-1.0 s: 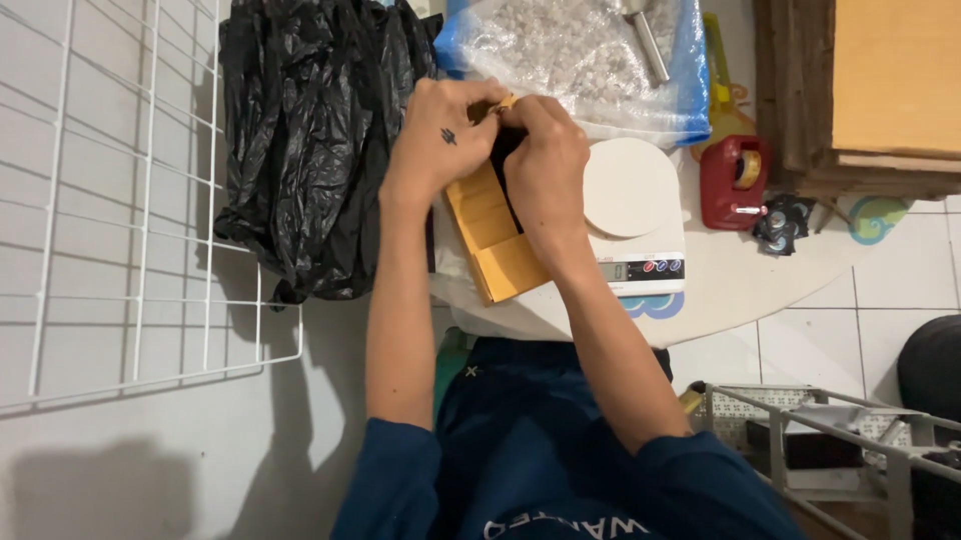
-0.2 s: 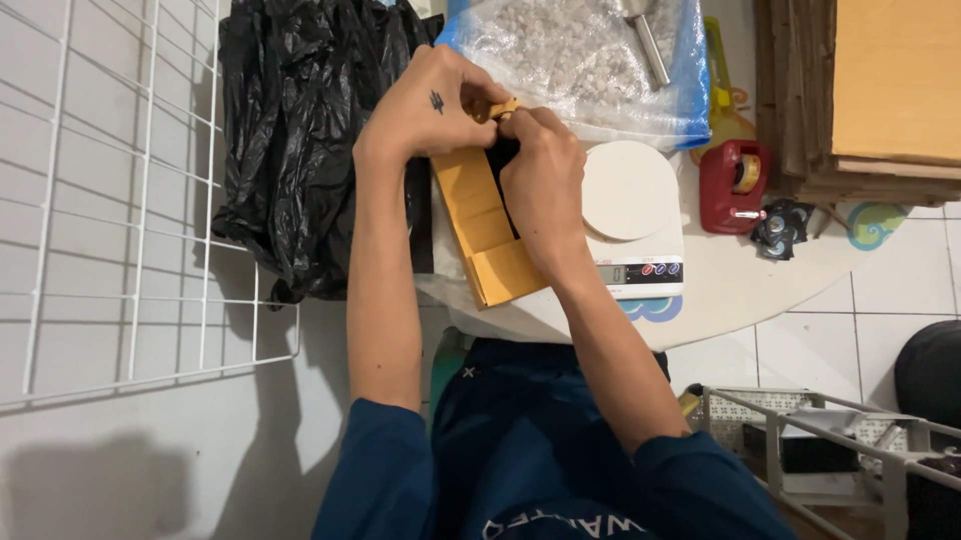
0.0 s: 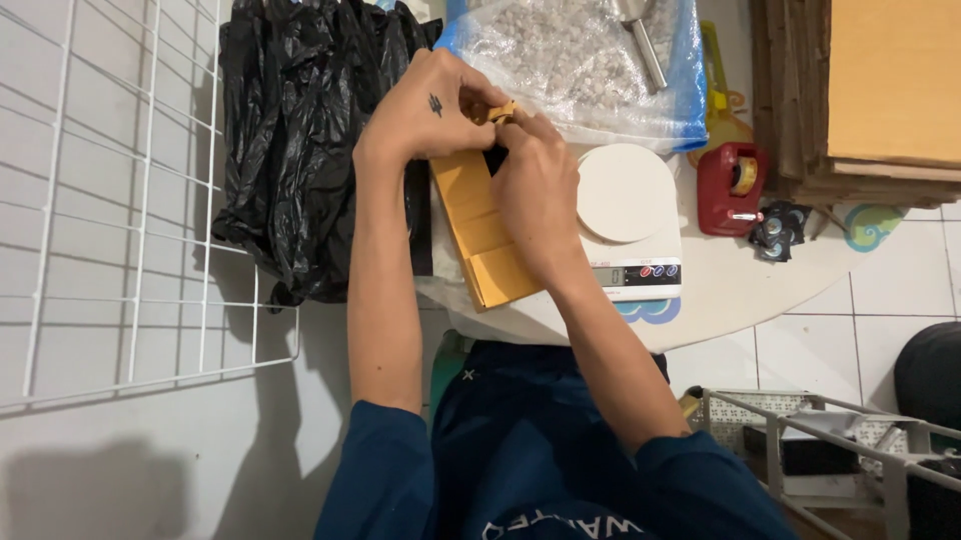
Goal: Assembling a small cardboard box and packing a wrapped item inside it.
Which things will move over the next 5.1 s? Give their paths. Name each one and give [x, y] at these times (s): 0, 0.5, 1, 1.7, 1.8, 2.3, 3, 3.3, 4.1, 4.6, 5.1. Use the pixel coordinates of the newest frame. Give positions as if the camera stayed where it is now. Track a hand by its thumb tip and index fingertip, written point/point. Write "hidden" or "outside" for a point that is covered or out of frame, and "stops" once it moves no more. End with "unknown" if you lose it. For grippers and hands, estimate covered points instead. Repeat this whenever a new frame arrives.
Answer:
small yellow-brown cardboard box: [491, 208] [496, 205] [498, 208] [500, 205] [501, 205] [505, 207] [498, 211] [490, 211] [529, 205] [572, 199] [620, 162]
left hand: [493, 122]/[506, 116] [498, 121]/[505, 98] [534, 139]/[521, 92] [527, 119]/[521, 105] [525, 118]/[521, 104] [528, 115]/[510, 117] [535, 142]/[515, 131] [528, 140]/[525, 117] [525, 250]/[457, 177] [553, 215]/[517, 156] [588, 200]/[550, 127]
right hand: [522, 157]/[501, 150] [526, 163]/[517, 130] [509, 173]/[514, 134] [509, 174]/[523, 145] [510, 174]/[529, 151] [475, 30]/outside [534, 231]/[550, 187] [528, 229]/[545, 204] [589, 284]/[591, 201] [597, 292]/[628, 186] [651, 271]/[679, 166]

